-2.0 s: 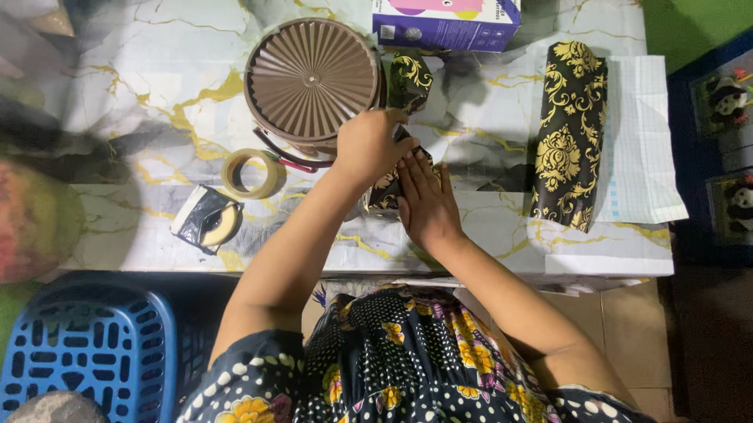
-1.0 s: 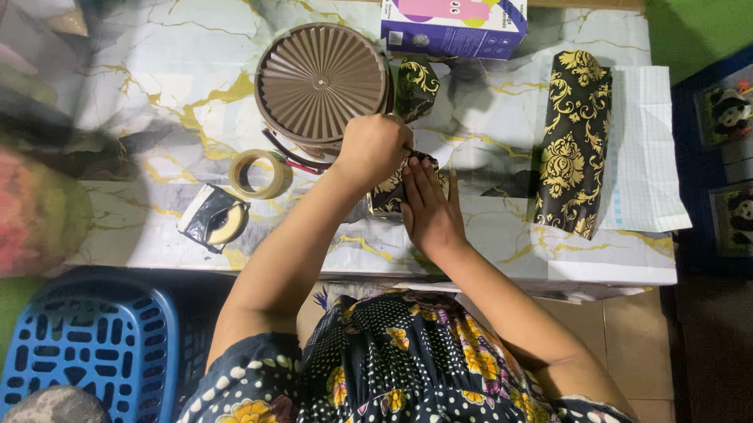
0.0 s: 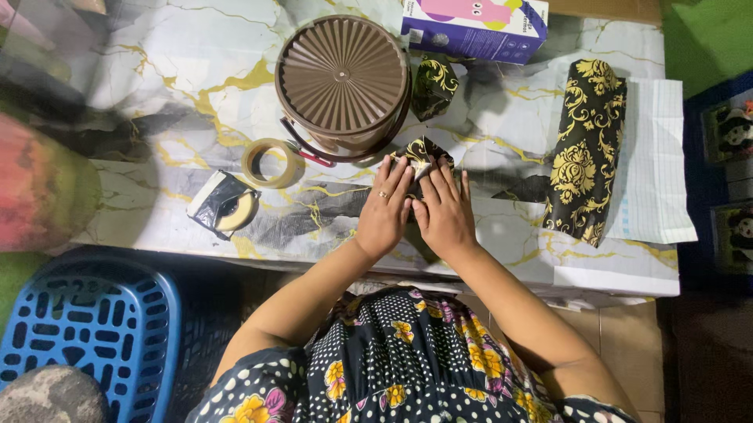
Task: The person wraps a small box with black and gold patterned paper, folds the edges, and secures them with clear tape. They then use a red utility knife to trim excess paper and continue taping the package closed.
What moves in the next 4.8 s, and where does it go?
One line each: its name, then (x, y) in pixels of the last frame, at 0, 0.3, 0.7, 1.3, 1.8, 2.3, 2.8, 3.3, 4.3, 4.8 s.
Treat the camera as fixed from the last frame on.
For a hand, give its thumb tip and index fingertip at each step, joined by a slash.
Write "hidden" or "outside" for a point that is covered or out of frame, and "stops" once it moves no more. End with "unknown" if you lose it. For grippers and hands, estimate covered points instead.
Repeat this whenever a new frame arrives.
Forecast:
left hand: (408, 202)/(409, 168) (410, 203)/(415, 172) (406, 206)/(410, 188) (405, 163)/(406, 146) (426, 160)/(426, 143) (427, 154)/(427, 143) (434, 157)/(429, 142) (412, 165)/(420, 152) (423, 168)/(435, 155) (419, 194)/(431, 174)
right hand: (415, 200)/(422, 168) (423, 197)/(424, 179) (424, 196)/(420, 173) (424, 201)/(420, 176) (423, 202)/(422, 180) (424, 201)/(422, 175) (424, 199)/(422, 176) (421, 201)/(422, 185) (421, 203)/(420, 177) (423, 203)/(426, 192)

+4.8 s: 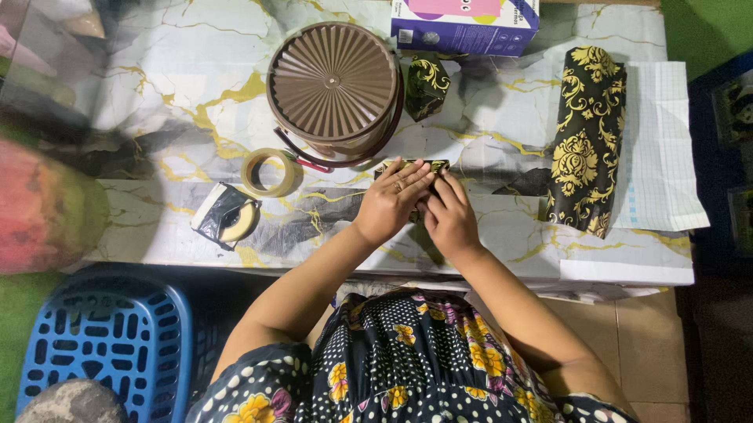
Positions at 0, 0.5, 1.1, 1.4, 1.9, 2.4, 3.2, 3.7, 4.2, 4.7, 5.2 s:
small box wrapped in black and gold paper: (414, 187) (422, 190) (417, 189) (415, 190) (416, 190) (421, 191) (410, 175) stops
left hand: (418, 196)/(429, 176) (427, 199)/(432, 185) (418, 215)/(417, 201) (375, 194)/(367, 166) (399, 194)/(401, 164) (397, 199)/(410, 186) (402, 205)/(404, 179) (401, 203)/(412, 182) stops
right hand: (424, 204)/(426, 193) (438, 193)/(441, 153) (437, 203)/(430, 184) (436, 202)/(429, 188) (437, 202)/(431, 192) (452, 194)/(450, 191) (445, 186)/(418, 171) (446, 188)/(432, 182) (403, 58)/(400, 51) (403, 58)/(402, 61) (411, 54)/(409, 58)

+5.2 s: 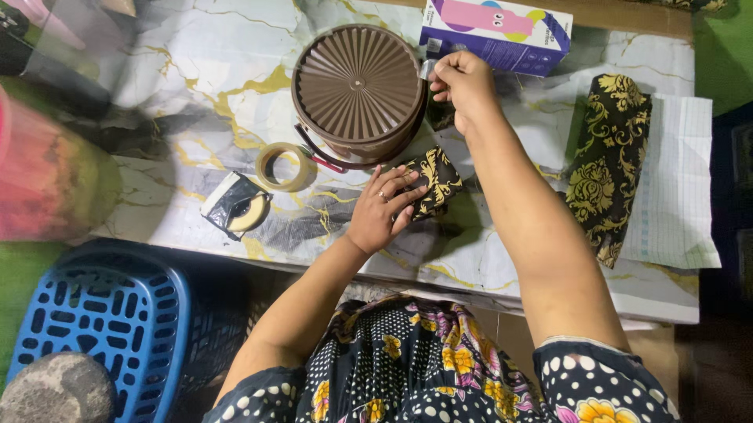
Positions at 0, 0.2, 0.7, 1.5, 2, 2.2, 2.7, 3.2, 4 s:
piece of clear tape: (427, 69) (437, 123) (432, 198) (431, 193) (441, 193) hidden hidden hidden hidden
left hand: (411, 208)/(424, 190) (411, 211)/(424, 193) (412, 213)/(423, 194) (410, 217)/(427, 201) (411, 218)/(424, 207) (411, 219)/(423, 207) (411, 217)/(422, 204) (409, 217)/(417, 207) (412, 213)/(409, 180)
right hand: (439, 65)/(437, 68) (445, 119)/(449, 117) (438, 198)/(440, 195) (430, 194)/(443, 190) (448, 198)/(449, 187) (433, 228)/(429, 202) (447, 222)/(438, 213) (422, 199)/(440, 159) (439, 210)/(437, 190)

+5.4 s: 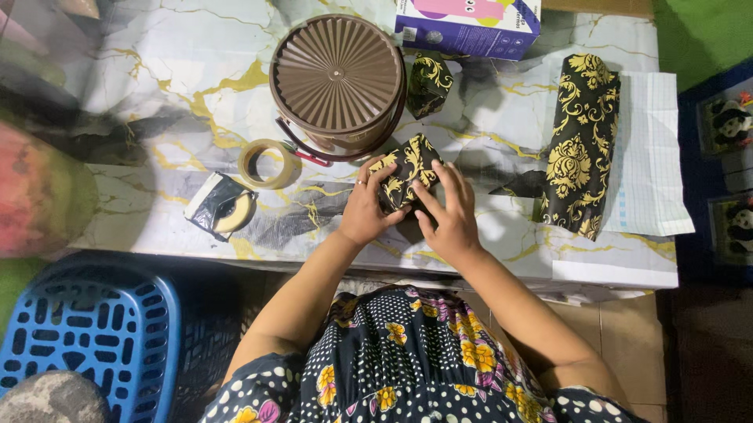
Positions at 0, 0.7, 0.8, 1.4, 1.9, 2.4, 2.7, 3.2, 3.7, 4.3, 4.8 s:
small box wrapped in black and gold paper: (407, 173) (405, 166) (412, 167) (419, 165) (397, 178) (384, 184) (387, 187) (388, 187) (383, 183) (376, 178) (376, 178)
left hand: (407, 211)/(393, 165) (403, 191)/(376, 151) (397, 180)/(374, 151) (383, 194)/(379, 167) (386, 214)/(374, 183) (365, 231)/(341, 197) (365, 195)/(351, 167) (358, 154)/(357, 149) (355, 154)/(357, 137) (393, 187)/(401, 193) (300, 194)/(287, 207)
right hand: (419, 213)/(415, 183) (450, 218)/(475, 187) (447, 228)/(473, 192) (431, 199)/(462, 154) (419, 220)/(425, 145) (414, 215)/(411, 163) (435, 181)/(440, 152) (417, 152)/(416, 140) (451, 164)/(450, 135) (409, 194)/(397, 179) (426, 193)/(421, 184)

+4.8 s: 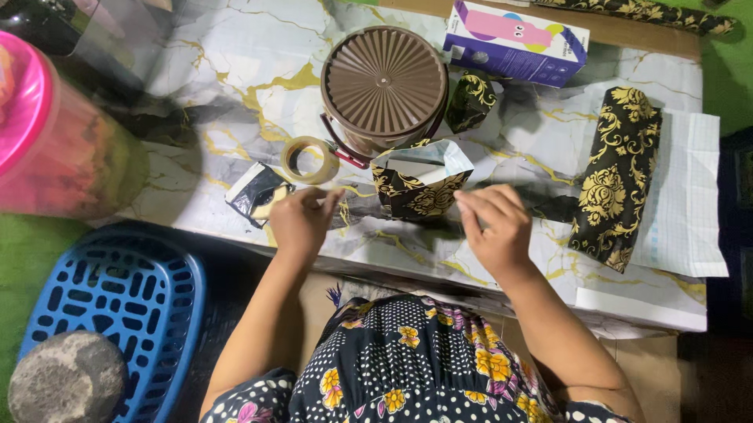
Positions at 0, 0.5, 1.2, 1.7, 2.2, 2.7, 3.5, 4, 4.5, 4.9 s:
small box wrapped in black and gold paper: (420, 182) (414, 181) (416, 177) (421, 175) (419, 179) (421, 184) (422, 177) (427, 172) stops
left hand: (338, 191)/(324, 202) (391, 219)/(373, 149) (413, 212)/(392, 162) (409, 196)/(391, 162) (409, 197)/(389, 158) (410, 200)/(395, 159) (405, 193)/(395, 169) (396, 178)/(383, 153) (407, 197)/(391, 159) (400, 189)/(377, 156)
right hand: (461, 202)/(457, 193) (414, 201)/(417, 174) (424, 163)/(425, 158) (447, 147)/(457, 128) (455, 146)/(457, 143) (427, 129)/(421, 128) (418, 223)/(415, 177) (423, 210)/(412, 173) (416, 206)/(413, 174) (421, 209)/(409, 172)

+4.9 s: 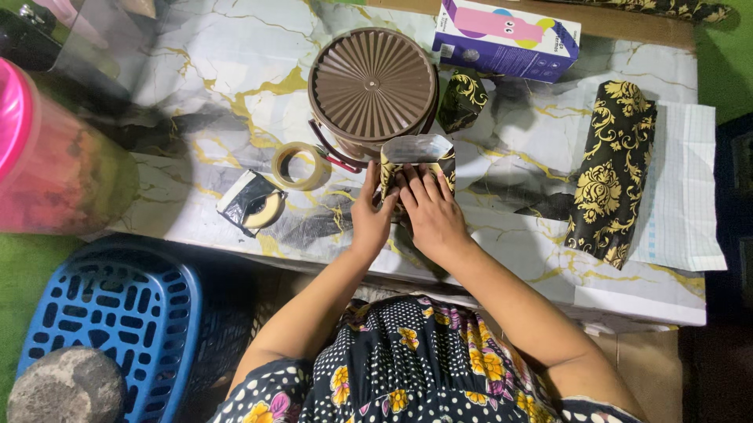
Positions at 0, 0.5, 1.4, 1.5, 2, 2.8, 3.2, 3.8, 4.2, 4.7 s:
left hand: (394, 192)/(370, 159) (398, 188)/(388, 155) (401, 188)/(389, 158) (401, 188)/(390, 158) (402, 189)/(392, 160) (401, 190)/(390, 160) (400, 190)/(387, 160) (393, 195)/(380, 158) (403, 207)/(397, 171) (407, 211)/(412, 177)
right hand: (416, 213)/(403, 175) (423, 242)/(423, 211) (453, 165)/(465, 153) (453, 168)/(462, 148) (455, 180)/(466, 163) (460, 169)/(472, 137) (451, 187)/(454, 171) (413, 217)/(401, 177) (408, 220)/(406, 194) (417, 188)/(433, 166)

